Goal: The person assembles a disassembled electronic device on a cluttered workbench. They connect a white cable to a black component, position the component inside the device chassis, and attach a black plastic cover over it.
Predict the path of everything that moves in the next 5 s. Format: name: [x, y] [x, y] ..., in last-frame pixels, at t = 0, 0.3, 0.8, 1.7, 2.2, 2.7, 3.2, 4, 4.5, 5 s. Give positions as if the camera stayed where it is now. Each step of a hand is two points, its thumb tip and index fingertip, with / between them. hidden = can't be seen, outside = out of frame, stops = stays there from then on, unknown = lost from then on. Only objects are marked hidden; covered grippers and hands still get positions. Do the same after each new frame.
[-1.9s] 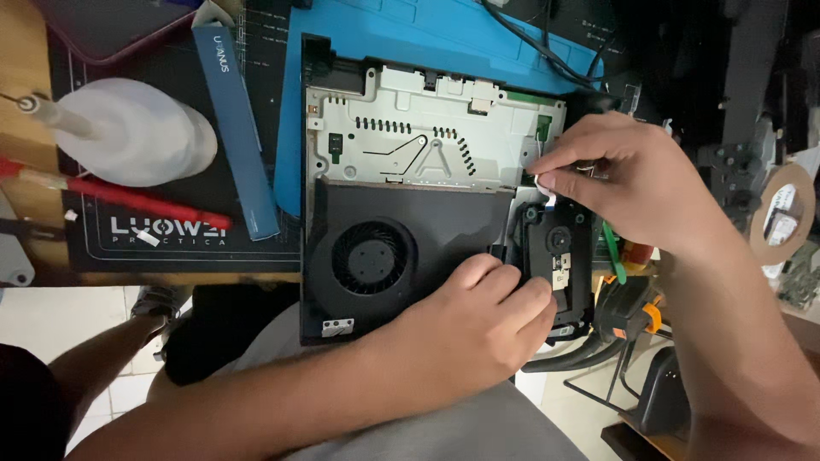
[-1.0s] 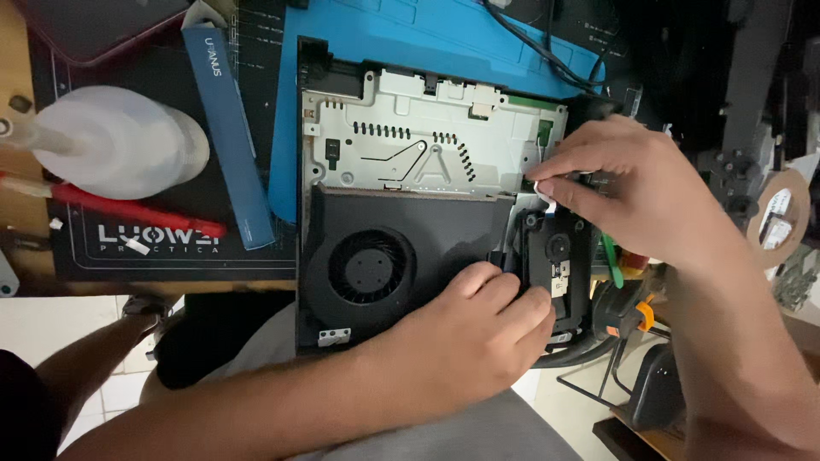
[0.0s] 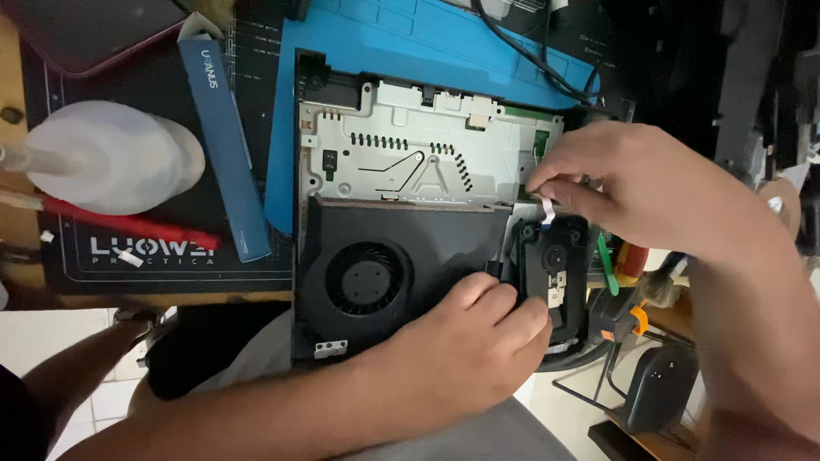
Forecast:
right hand: [547, 191]/[532, 193] [548, 194]/[537, 194] [540, 190]/[546, 199] [535, 187]/[557, 195] [529, 187]/[565, 198] [535, 183]/[564, 199] [530, 189]/[566, 201] [557, 179]/[574, 207] [530, 190]/[540, 184] [535, 184]/[557, 194]

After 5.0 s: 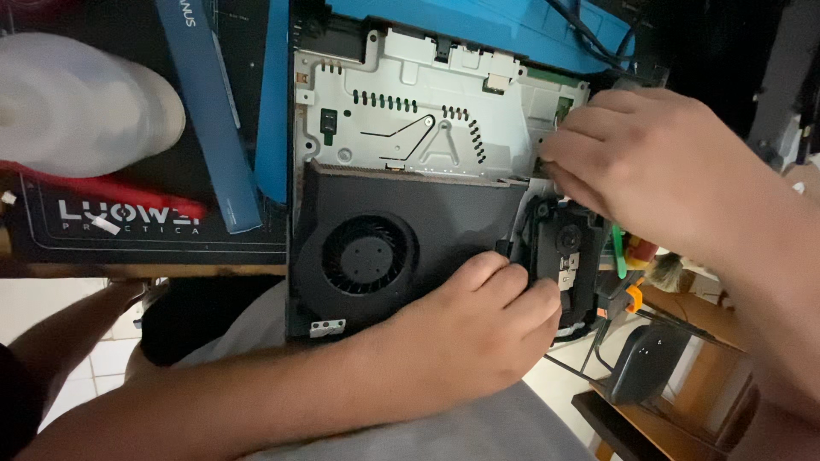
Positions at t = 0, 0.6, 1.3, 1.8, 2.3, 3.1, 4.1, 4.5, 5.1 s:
black optical drive laser assembly: [568, 262] [568, 262] [571, 259] [574, 261] [574, 264] [563, 248] [596, 266] [579, 268] [599, 291]
left hand: [541, 330]/[544, 316] [536, 321]/[541, 312] [535, 319]/[546, 305] [537, 323]/[530, 322] [540, 319]/[533, 321] [538, 312]/[538, 304] [531, 308]/[612, 206] [523, 319]/[584, 202] [531, 326]/[590, 208]
right hand: [559, 157]/[583, 169] [554, 156]/[582, 167] [574, 163]/[571, 142] [554, 172]/[560, 160] [557, 167]/[569, 169] [613, 191]/[618, 133] [585, 316]/[616, 282] [575, 308]/[605, 279] [578, 303]/[596, 283]

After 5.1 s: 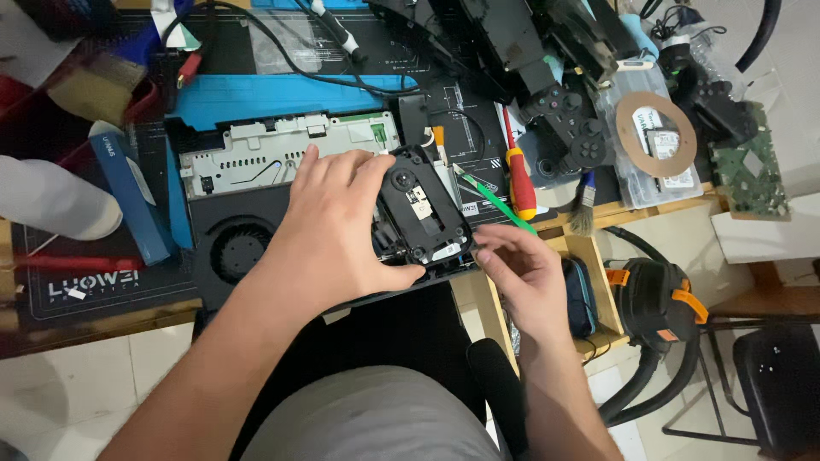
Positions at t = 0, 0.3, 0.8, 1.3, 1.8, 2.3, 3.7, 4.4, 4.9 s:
black optical drive laser assembly: [420, 206] [419, 210] [417, 207] [411, 205] [400, 196] [398, 204] [410, 208] [398, 204] [404, 199]
left hand: [421, 274]/[390, 160] [416, 279]/[396, 167] [420, 271]/[395, 166] [361, 223]/[351, 156] [341, 248]/[333, 189] [337, 242]/[331, 189] [329, 242]/[326, 199] stops
right hand: [478, 255]/[480, 232] [478, 259]/[477, 243] [483, 256]/[472, 242] [466, 261]/[463, 226] [398, 224]/[400, 149] [380, 259]/[362, 188] [402, 150]/[383, 150] [399, 238]/[405, 187] [375, 260]/[375, 237]

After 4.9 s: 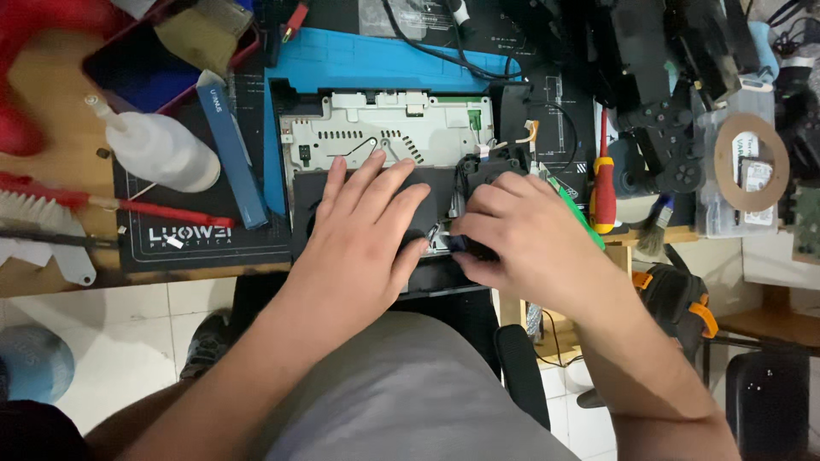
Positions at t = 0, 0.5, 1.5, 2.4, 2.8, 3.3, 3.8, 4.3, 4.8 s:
black plastic power supply cover: [628, 45] [628, 45] [628, 45] [628, 45] [628, 14] outside outside [471, 33] [477, 85]
left hand: [423, 240]/[425, 193] [446, 249]/[441, 239] [453, 231]/[447, 234] [461, 263]/[446, 232] [426, 283]/[422, 241] [422, 280]/[426, 239] [480, 199]/[451, 91] [498, 154]/outside [429, 166]/[438, 22]
right hand: [456, 254]/[461, 234] [474, 245]/[480, 224] [478, 243]/[487, 228] [491, 234]/[503, 196] [594, 30]/outside [592, 38]/outside [654, 143]/[689, 9] [574, 208]/[588, 70] [624, 96]/[610, 40]

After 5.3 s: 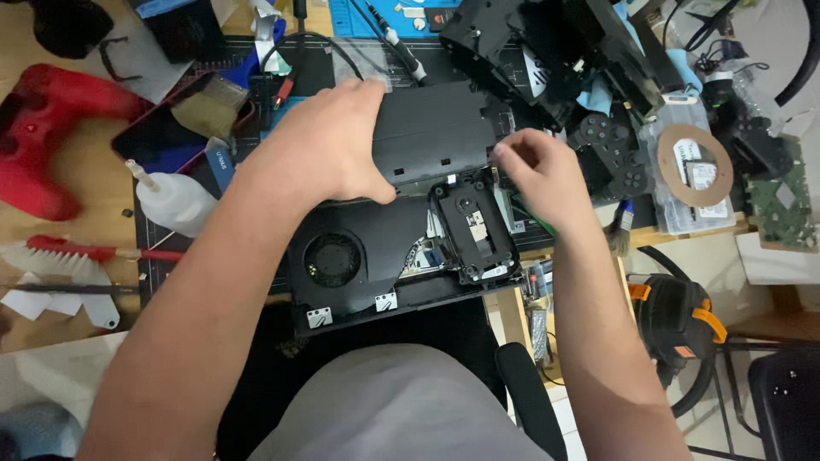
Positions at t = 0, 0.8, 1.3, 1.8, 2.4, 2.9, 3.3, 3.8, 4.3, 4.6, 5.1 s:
black plastic power supply cover: [404, 138] [404, 128] [451, 71] [513, 95] [417, 121] [416, 127] [408, 126] [400, 131] [395, 141] [394, 141] [392, 152]
left hand: [383, 198]/[380, 87] [391, 188]/[377, 89] [473, 70]/[427, 32] [431, 181]/[497, 10] [427, 187]/[383, 81] [430, 180]/[393, 92] [413, 182]/[383, 84] [413, 184]/[385, 87] [407, 201]/[381, 111] [408, 203]/[384, 107] [405, 210]/[383, 118]
right hand: [498, 149]/[496, 161] [495, 166]/[503, 155] [496, 169]/[517, 77] [570, 138]/[542, 43] [483, 153]/[488, 149] [474, 191]/[478, 150] [474, 193]/[481, 146] [436, 237]/[456, 172] [442, 228]/[462, 171] stops

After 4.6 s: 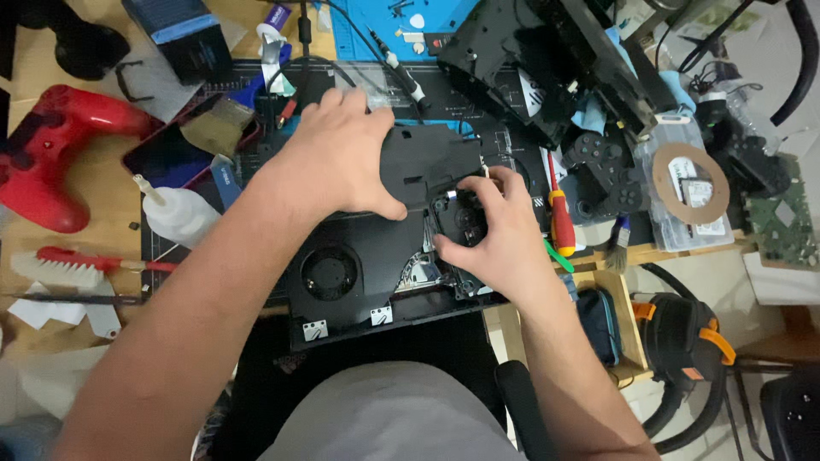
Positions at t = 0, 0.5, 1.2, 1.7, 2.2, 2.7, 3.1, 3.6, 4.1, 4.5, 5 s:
left hand: [405, 219]/[383, 128] [402, 225]/[382, 138] [398, 226]/[376, 142] [404, 225]/[382, 139] [408, 219]/[383, 132] [410, 224]/[390, 137] stops
right hand: [437, 242]/[459, 187] [436, 243]/[459, 185] [438, 243]/[462, 185] [436, 243]/[461, 186] [436, 244]/[460, 187] [438, 242]/[462, 186] [438, 244]/[475, 175] [478, 195]/[496, 160] [486, 186]/[490, 164] [484, 181]/[490, 162] [484, 183]/[499, 171]

